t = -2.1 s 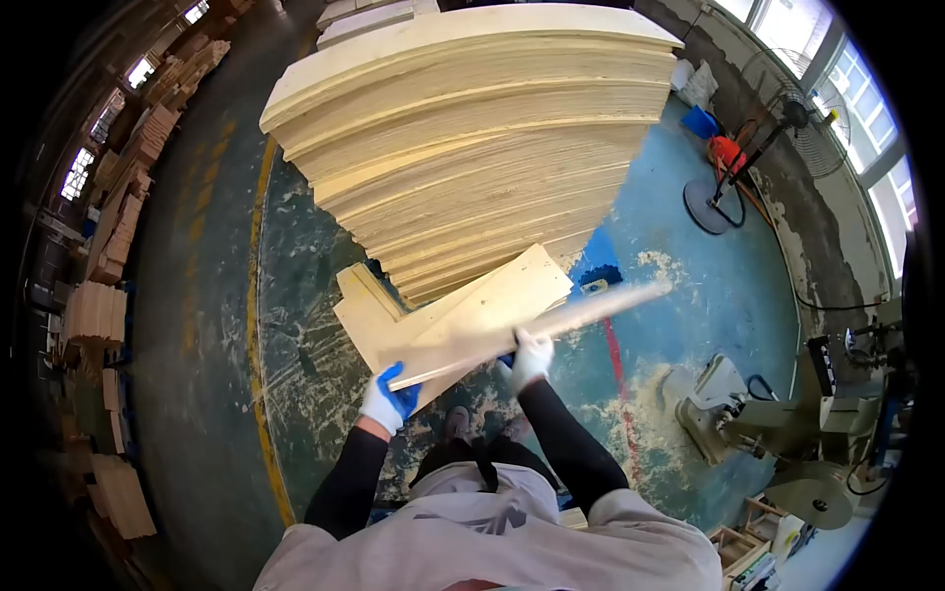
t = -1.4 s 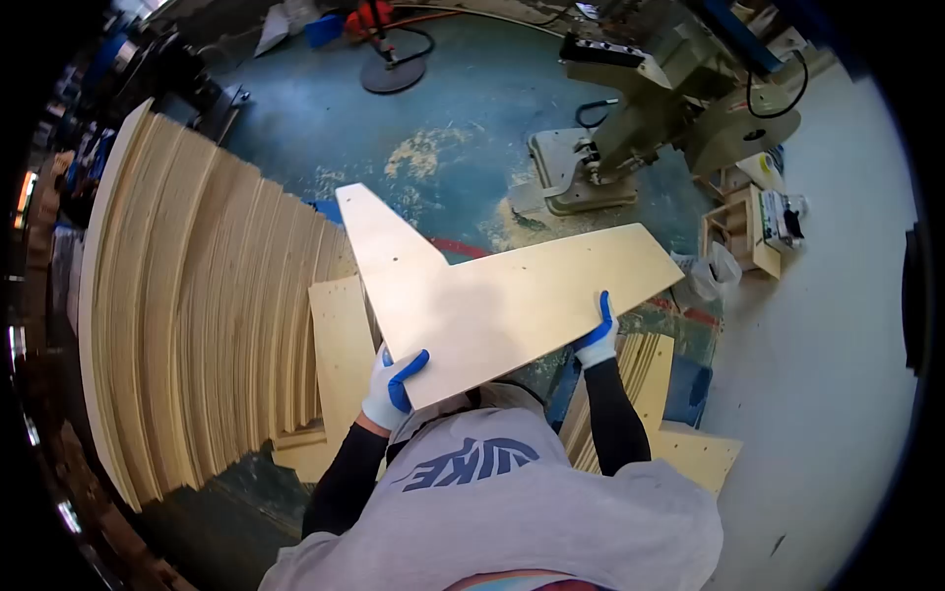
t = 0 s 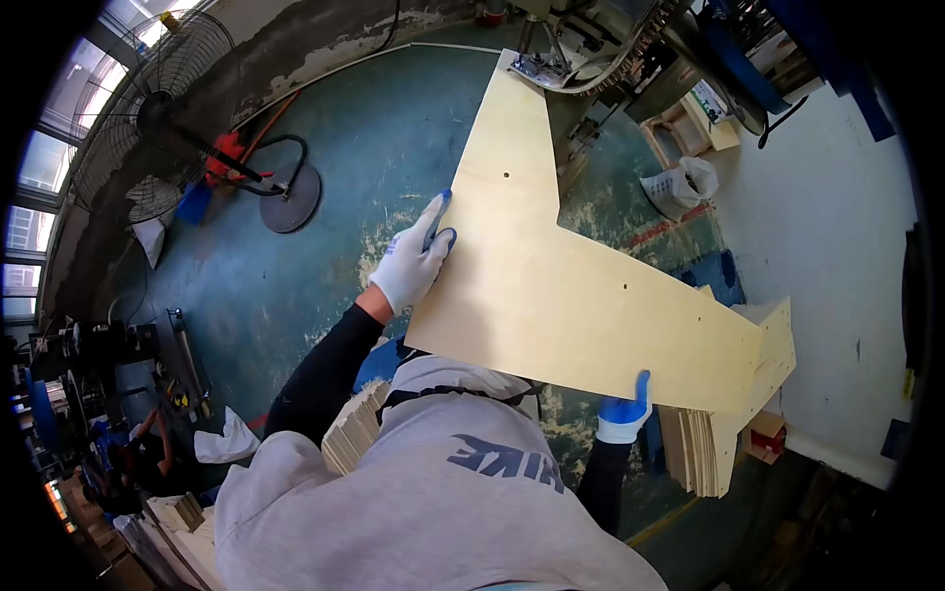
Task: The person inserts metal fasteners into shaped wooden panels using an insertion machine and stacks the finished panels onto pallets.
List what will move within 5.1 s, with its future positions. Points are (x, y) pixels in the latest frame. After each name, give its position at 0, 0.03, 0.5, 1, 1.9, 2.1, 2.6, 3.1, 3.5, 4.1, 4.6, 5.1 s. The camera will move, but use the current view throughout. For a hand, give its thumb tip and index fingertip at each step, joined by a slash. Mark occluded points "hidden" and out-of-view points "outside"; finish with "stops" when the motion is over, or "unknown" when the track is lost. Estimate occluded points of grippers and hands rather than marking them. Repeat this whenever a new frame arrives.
L-shaped plywood panel: (546, 303) (548, 302) (550, 299) (553, 303) (548, 307) (542, 312) (544, 301) (543, 298) (536, 296) (538, 299) (551, 215) (537, 148)
left hand: (448, 236)/(442, 199) (449, 233)/(443, 197) (446, 227)/(442, 192) (449, 231)/(445, 196) (452, 245)/(447, 212) (448, 261)/(444, 225) (450, 252)/(447, 216) (443, 223)/(443, 190) (431, 220)/(430, 191) (431, 217)/(431, 187) (447, 121)/(450, 103) (457, 72)/(463, 65)
right hand: (647, 374)/(640, 356) (647, 373)/(640, 355) (655, 377)/(642, 359) (660, 382)/(651, 363) (640, 374)/(629, 357) (629, 367)/(614, 350) (627, 360)/(610, 344) (652, 383)/(637, 363) (638, 395)/(622, 374) (643, 393)/(630, 374) (640, 322)/(628, 302) (615, 259)/(605, 248)

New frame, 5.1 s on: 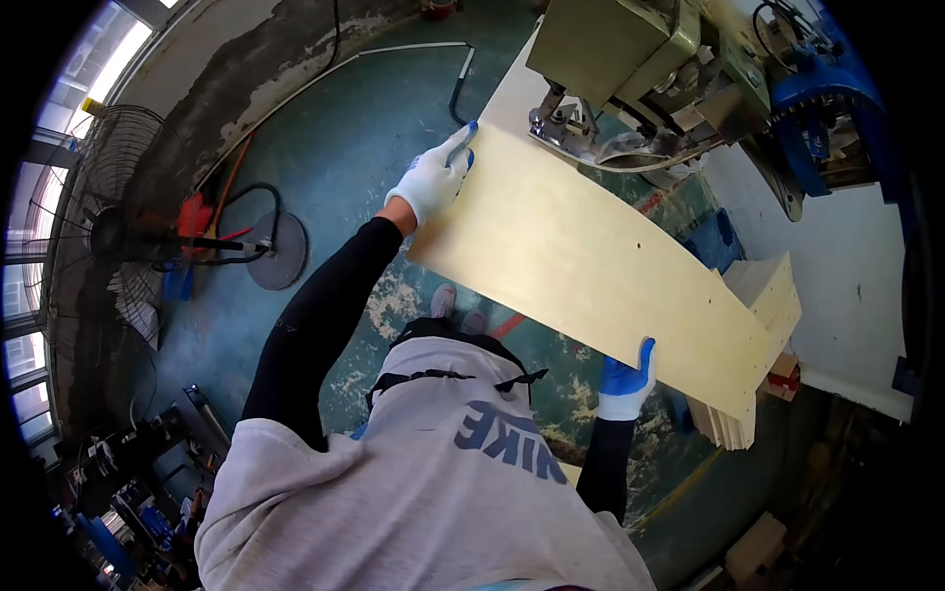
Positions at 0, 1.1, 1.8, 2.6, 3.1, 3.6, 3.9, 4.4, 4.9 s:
L-shaped plywood panel: (576, 244) (567, 259) (551, 263) (541, 257) (561, 252) (533, 251) (584, 246) (474, 239) (459, 202)
left hand: (468, 157)/(468, 137) (464, 182)/(466, 151) (442, 207)/(439, 174) (436, 197)/(438, 161) (448, 207)/(449, 169) (440, 196)/(457, 193) (478, 257)/(494, 243) (385, 212)/(395, 205) (332, 166)/(338, 171)
right hand: (655, 341)/(643, 324) (640, 354)/(628, 337) (629, 361)/(623, 343) (624, 368)/(620, 343) (659, 347)/(651, 321) (644, 376)/(641, 354) (699, 335)/(696, 309) (532, 363)/(533, 338) (566, 298)/(569, 280)

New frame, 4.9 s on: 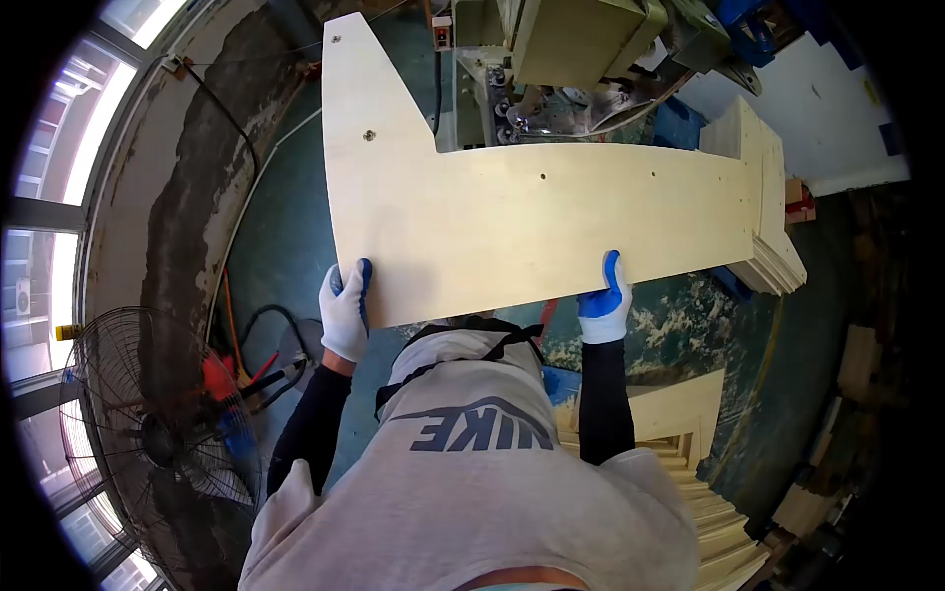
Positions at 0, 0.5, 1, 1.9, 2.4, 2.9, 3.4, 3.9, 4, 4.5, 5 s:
L-shaped plywood panel: (495, 229) (485, 185) (485, 181) (483, 174) (396, 209) (404, 192) (404, 187) (400, 185) (366, 197) (336, 196) (343, 186)
left hand: (361, 262)/(367, 263) (334, 200)/(338, 212) (353, 192)/(350, 193) (345, 183)/(346, 186) (233, 260)/(241, 257) (249, 235)/(255, 235) (244, 208)/(245, 230) (237, 206)/(239, 225) (210, 216)/(214, 234) (176, 238)/(181, 255) (185, 212)/(189, 231)
right hand: (620, 257)/(613, 240) (594, 213)/(578, 201) (588, 213)/(576, 202) (656, 219)/(640, 200) (563, 211)/(543, 199) (573, 203)/(557, 194) (570, 205)/(558, 196) (654, 214)/(639, 199) (621, 230)/(608, 211) (553, 214)/(548, 200) (553, 215)/(553, 204)

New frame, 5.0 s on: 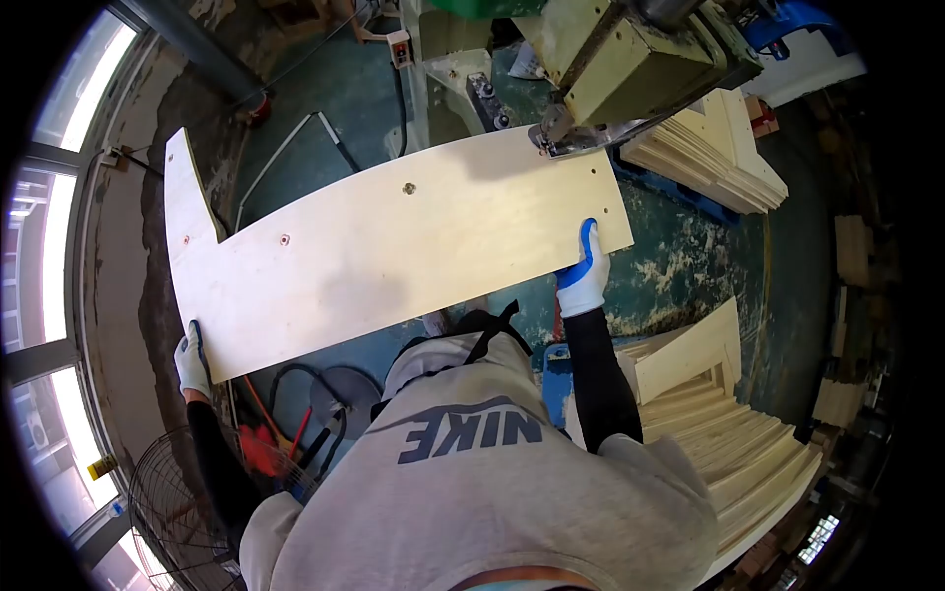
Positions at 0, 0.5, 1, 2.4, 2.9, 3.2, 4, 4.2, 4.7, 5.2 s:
L-shaped plywood panel: (372, 248) (370, 237) (370, 242) (367, 238) (367, 240) (341, 265) (334, 245) (333, 243) (327, 229) (327, 222)
left hand: (190, 320)/(201, 338) (180, 294)/(191, 310) (182, 310)/(192, 329) (179, 302)/(188, 316) (181, 302)/(190, 308) (163, 334)/(174, 342) (167, 336)/(178, 343) (163, 329)/(172, 339) (167, 341)/(180, 350) (164, 326)/(176, 335)
right hand: (593, 225)/(584, 212) (587, 230)/(581, 218) (591, 225)/(584, 212) (590, 229)/(587, 216) (591, 225)/(587, 211) (572, 242)/(559, 224) (548, 217)/(535, 221) (550, 216)/(534, 225) (528, 186)/(522, 192) (523, 190)/(516, 192)

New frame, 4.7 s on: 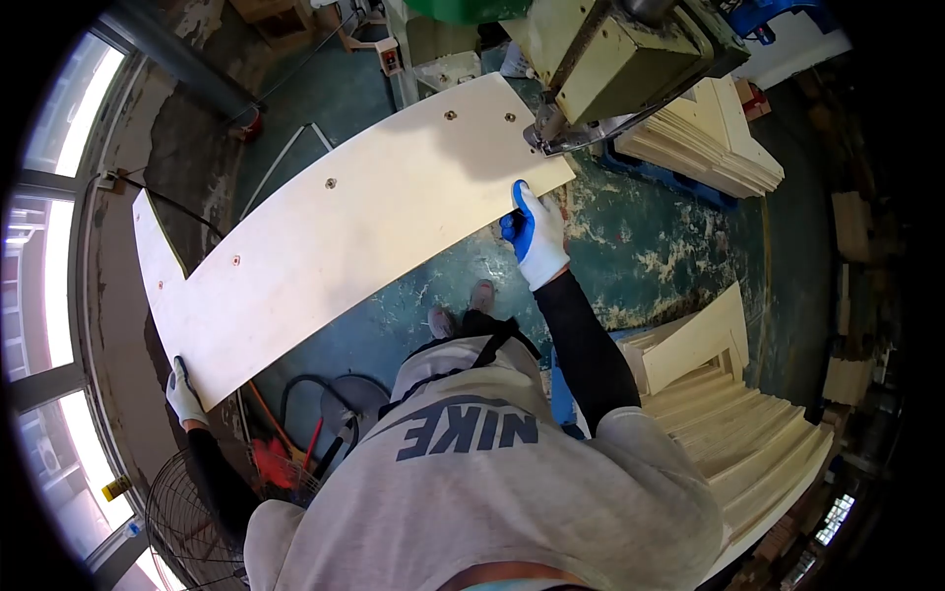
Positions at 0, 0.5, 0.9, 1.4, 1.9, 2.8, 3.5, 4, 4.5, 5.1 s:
L-shaped plywood panel: (328, 239) (327, 231) (325, 235) (334, 320) (408, 399) (762, 136) (744, 83) (709, 79) (709, 82) (740, 97)
L-shaped plywood panel with knots: (735, 126) (735, 126) (735, 126) (735, 126) (735, 126) (735, 126) (735, 126) (726, 102) (719, 108) (733, 113)
left hand: (175, 360)/(188, 368) (171, 345)/(183, 353) (168, 357)/(180, 362) (155, 410)/(167, 417) (220, 569)/(233, 565) (697, 153)/(688, 156) (718, 95)/(710, 90) (692, 86)/(676, 75) (701, 96)/(687, 84) (728, 129)/(717, 124)
right hand: (525, 185)/(519, 191) (520, 189)/(514, 191) (522, 186)/(518, 198) (550, 314)/(530, 291) (602, 308)/(576, 297) (734, 167)/(733, 154) (744, 118)/(740, 115) stops

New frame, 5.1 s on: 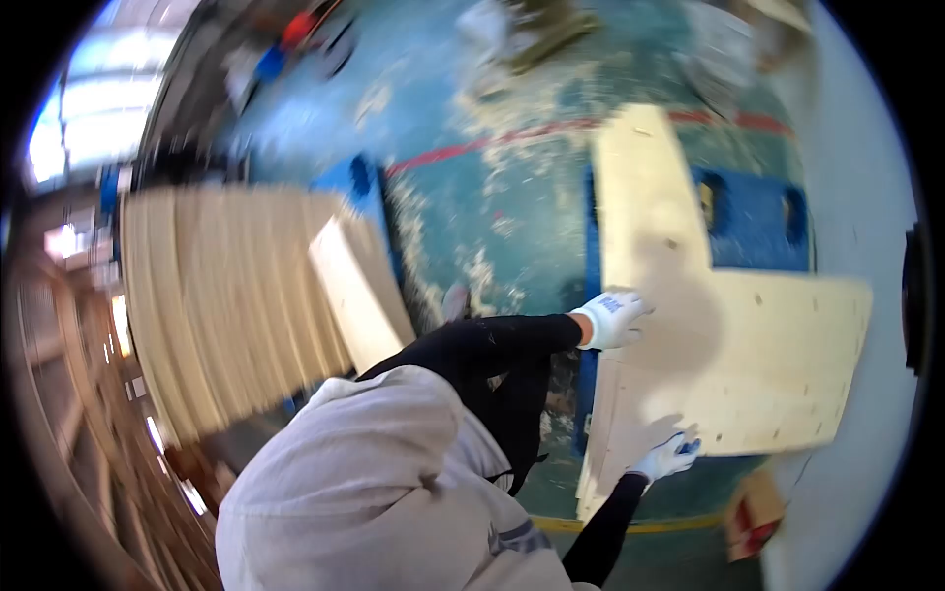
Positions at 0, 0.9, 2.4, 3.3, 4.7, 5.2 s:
L-shaped plywood panel: (709, 328) (381, 260) hidden hidden hidden hidden
L-shaped plywood panel: (359, 295) (306, 297) (162, 229) (216, 58) (197, 76) (198, 57)
left hand: (637, 333)/(645, 306) (363, 331)/(353, 336) (217, 274)/(231, 261) (247, 63)/(259, 60) (240, 48)/(255, 45) (243, 45)/(253, 42)
right hand: (684, 436)/(696, 441) (366, 315)/(376, 309) (236, 184)/(240, 181) (316, 90)/(321, 76) (284, 45)/(305, 37) (266, 31)/(288, 26)

